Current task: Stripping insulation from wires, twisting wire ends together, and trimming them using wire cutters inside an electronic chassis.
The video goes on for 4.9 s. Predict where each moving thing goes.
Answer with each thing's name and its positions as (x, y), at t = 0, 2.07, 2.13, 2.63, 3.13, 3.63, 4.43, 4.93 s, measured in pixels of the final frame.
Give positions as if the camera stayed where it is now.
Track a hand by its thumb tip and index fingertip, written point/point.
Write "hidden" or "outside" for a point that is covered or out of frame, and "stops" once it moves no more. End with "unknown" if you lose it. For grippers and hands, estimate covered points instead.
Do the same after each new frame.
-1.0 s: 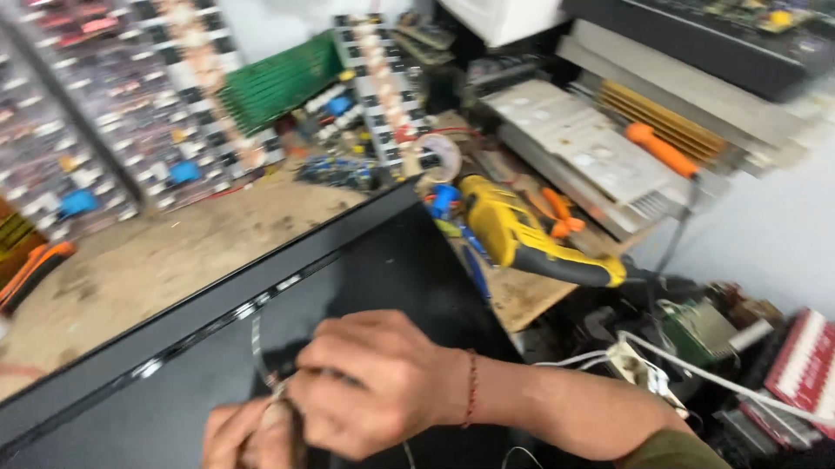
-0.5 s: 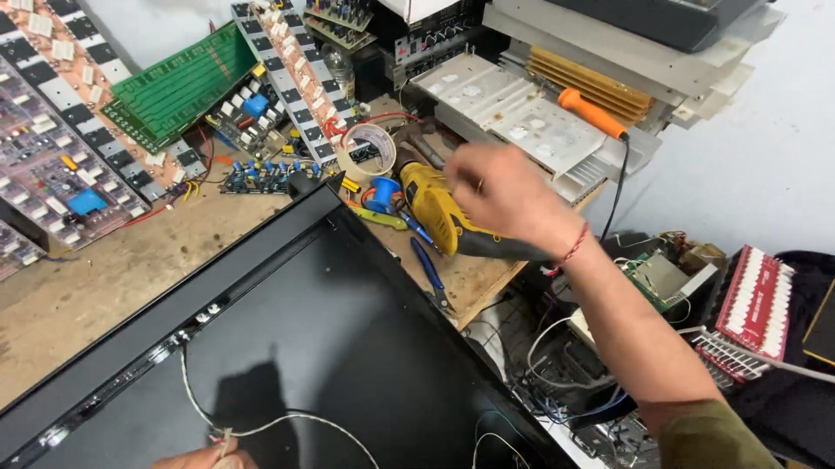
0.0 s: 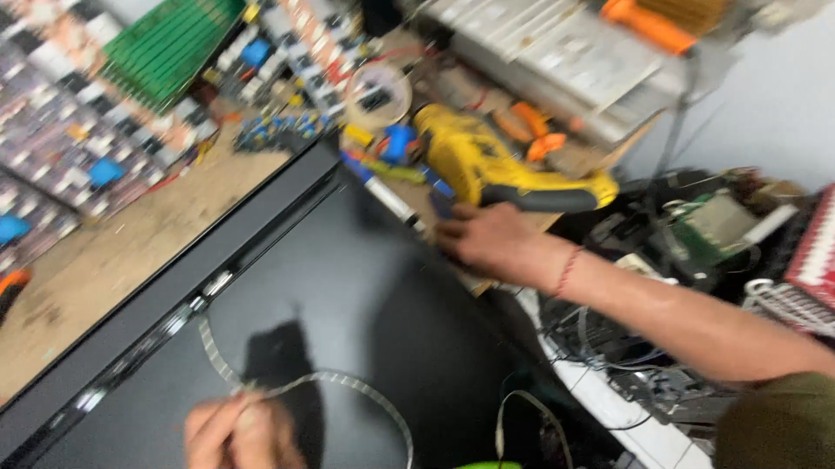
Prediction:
thin white multi-core cable: (241, 387) hidden (300, 378) (262, 403) (264, 426) (197, 440) (254, 422) (253, 421)
green-handled wire cutters: hidden (471, 460) (471, 460) (455, 453) (424, 433) (435, 367) (407, 390) (401, 388)
right hand: (457, 251)/(448, 246) (399, 148)/(392, 148) (397, 166)/(408, 173) (461, 440)/(463, 454) (436, 420)/(444, 432) (442, 427)/(419, 404) (401, 409)/(418, 380) (395, 405)/(414, 379)

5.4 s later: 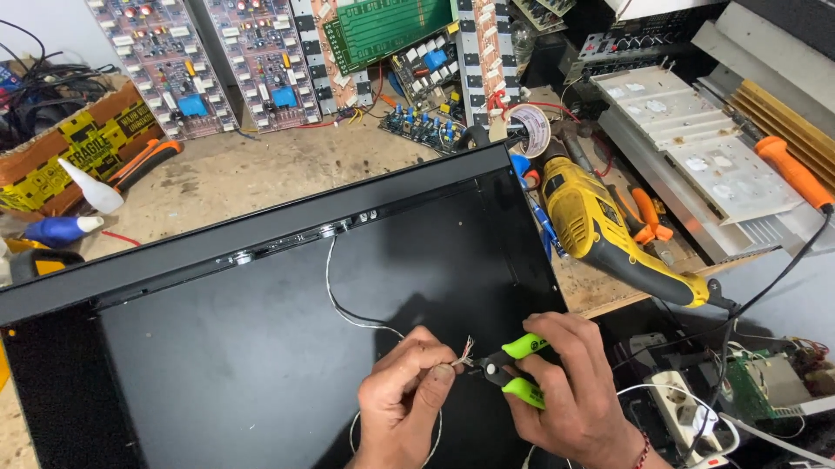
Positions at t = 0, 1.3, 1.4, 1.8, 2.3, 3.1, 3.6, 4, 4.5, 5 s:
thin white multi-core cable: (395, 332) (402, 336) (401, 334) (400, 334) (399, 338) (398, 336) (443, 343) (459, 345) (436, 327) (421, 327)
green-handled wire cutters: (511, 369) (495, 376) (493, 375) (488, 376) (500, 365) (493, 366) (641, 340) (670, 341) (795, 328) (583, 314)
left hand: (448, 364)/(462, 372) (448, 370)/(458, 381) (448, 370)/(458, 382) (438, 361)/(447, 384) (443, 366)/(456, 387) (451, 374)/(456, 393) (605, 332)/(610, 357) (656, 333)/(657, 355) (559, 330)/(566, 350) (516, 354)/(522, 371)
right hand: (506, 368)/(524, 362) (492, 381)/(527, 380) (488, 380)/(522, 379) (484, 380)/(517, 382) (493, 381)/(520, 364) (487, 374)/(526, 374) (610, 353)/(666, 364) (664, 323)/(679, 335) (740, 320)/(731, 333) (548, 330)/(535, 333)

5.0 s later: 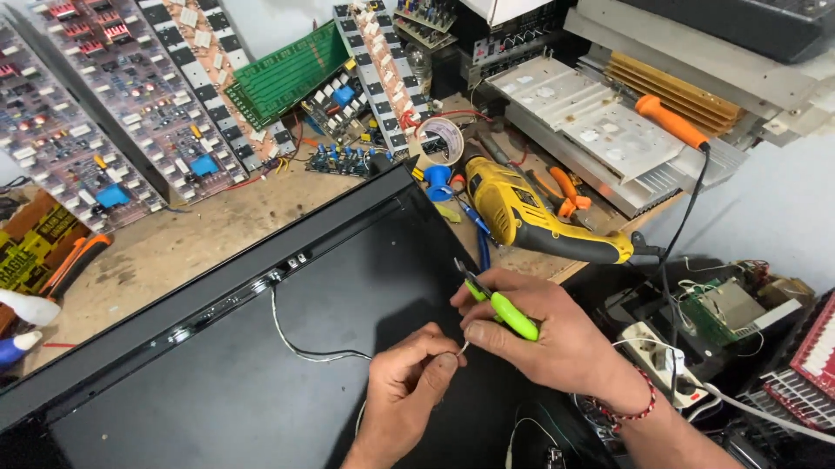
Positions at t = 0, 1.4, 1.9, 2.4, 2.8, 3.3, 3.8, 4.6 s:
thin white multi-core cable: (359, 354) (290, 368) (268, 379) (264, 374) (268, 379) stops
green-handled wire cutters: (497, 302) (452, 230) stops
left hand: (453, 354)/(463, 368) (352, 380)/(363, 372) (336, 383)/(349, 378) (322, 379)/(336, 374) (329, 382)/(341, 383) (341, 381)/(358, 387) (340, 389)/(363, 389) (334, 386)/(351, 381)
right hand: (468, 325)/(463, 331) (372, 320)/(344, 317) (343, 355)/(334, 358) (337, 377)/(334, 369) (339, 404)/(335, 381) (346, 367)/(326, 358) (357, 363)/(341, 364) (346, 375)/(342, 369)

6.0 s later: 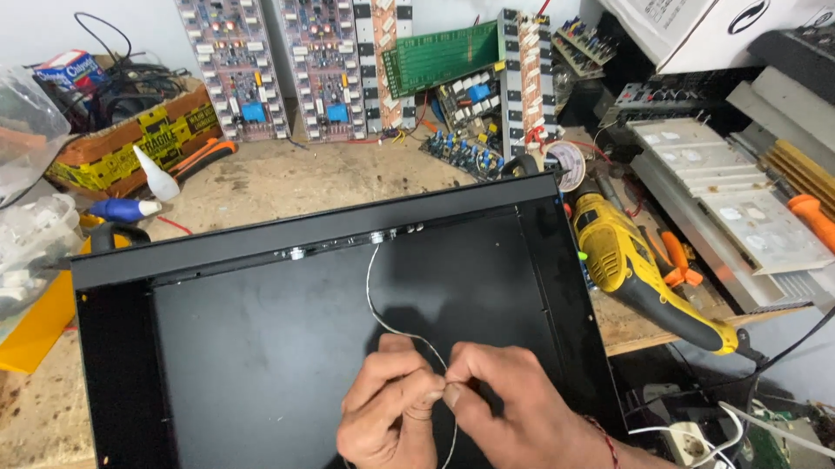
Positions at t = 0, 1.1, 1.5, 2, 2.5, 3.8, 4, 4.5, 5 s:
thin white multi-core cable: (411, 335) (383, 320) (388, 327) (395, 329) (413, 329) (402, 325) (396, 324) (397, 322) (435, 333)
left hand: (436, 375)/(441, 381) (437, 351)/(449, 346) (444, 352)/(457, 338) (448, 354)/(461, 353) (453, 366)/(475, 369) (445, 356)/(454, 351) (440, 354)/(445, 349) (448, 358)/(449, 347) (418, 348)/(423, 334)
right hand: (449, 382)/(468, 399) (454, 349)/(461, 350) (460, 335)/(459, 355) (468, 338)/(460, 334) (483, 338)/(484, 362) (479, 342)/(474, 347) (480, 337)/(473, 338) (467, 347)/(465, 338) (636, 274)/(623, 275)

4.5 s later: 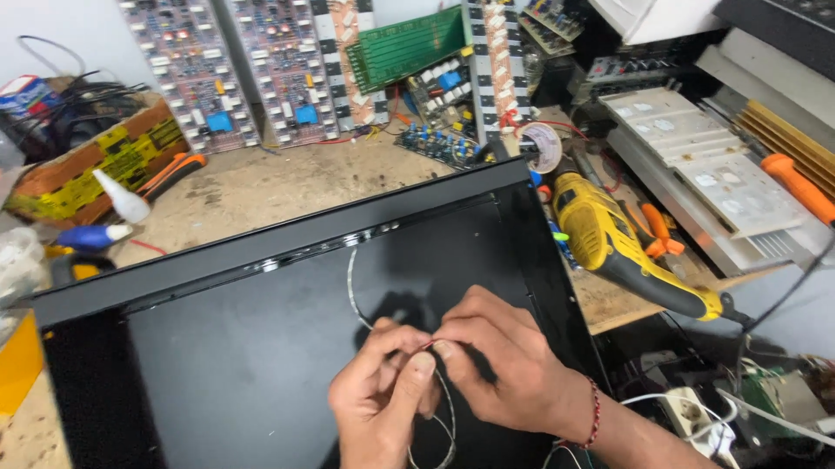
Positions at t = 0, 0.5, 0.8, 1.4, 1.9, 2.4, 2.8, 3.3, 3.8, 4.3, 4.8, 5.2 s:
thin white multi-core cable: (370, 328) (414, 334) (408, 326) (412, 328) (491, 335) (497, 339) (486, 338) (486, 337) (489, 336) (423, 328) (395, 325) (393, 335)
green-handled wire cutters: (560, 237) (560, 237) (552, 249) (615, 203) (686, 353) (684, 359) (678, 357) (679, 357) (691, 334) (618, 279) (542, 382) (534, 393)
left hand: (427, 359)/(427, 347) (397, 352)/(401, 337) (416, 347)/(419, 334) (499, 312)/(499, 302) (632, 309)/(631, 297) (631, 319)/(632, 309) (621, 319)/(622, 310) (625, 320)/(627, 308) (623, 322)/(627, 314) (506, 325)/(519, 319) (468, 353)/(490, 356) (459, 360)/(480, 379)
right hand: (441, 348)/(439, 338) (609, 254)/(596, 256) (583, 282)/(570, 264) (597, 212)/(610, 225) (660, 355)/(663, 361) (661, 357)/(657, 360) (652, 352)/(658, 363) (650, 351)/(655, 358) (652, 322)/(672, 348) (591, 288)/(600, 288) (520, 401)/(541, 405) (510, 409)/(534, 408)

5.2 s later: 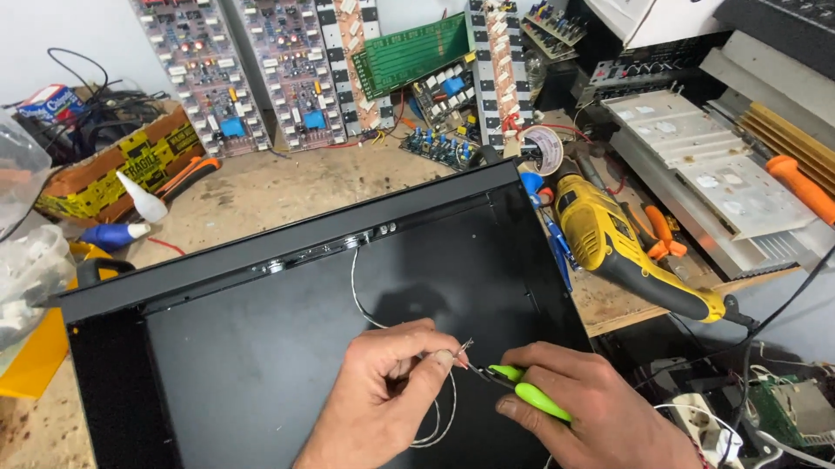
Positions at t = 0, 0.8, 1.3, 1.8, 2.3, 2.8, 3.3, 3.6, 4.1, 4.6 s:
thin white multi-core cable: (385, 327) (389, 326) (383, 323) (378, 322) (380, 322) (376, 317) (369, 311) (377, 319) stops
green-handled wire cutters: (522, 387) (513, 385) (513, 386) (511, 385) (509, 373) (578, 239) (568, 232) stops
left hand: (448, 352)/(468, 371) (444, 353)/(461, 373) (438, 352)/(459, 371) (437, 350)/(458, 369) (441, 347)/(460, 364) (445, 331)/(467, 337) (442, 318)/(461, 313) (452, 318)/(470, 316) (447, 316)/(460, 321) (449, 318)/(461, 326)
right hand: (499, 403)/(524, 403) (489, 403)/(516, 399) (487, 404)/(513, 405) (485, 403)/(517, 399) (486, 382)/(520, 378) (567, 251)/(589, 259) (571, 234)/(558, 231) (488, 298)/(473, 284) (472, 307)/(474, 310) (475, 317)/(462, 288)

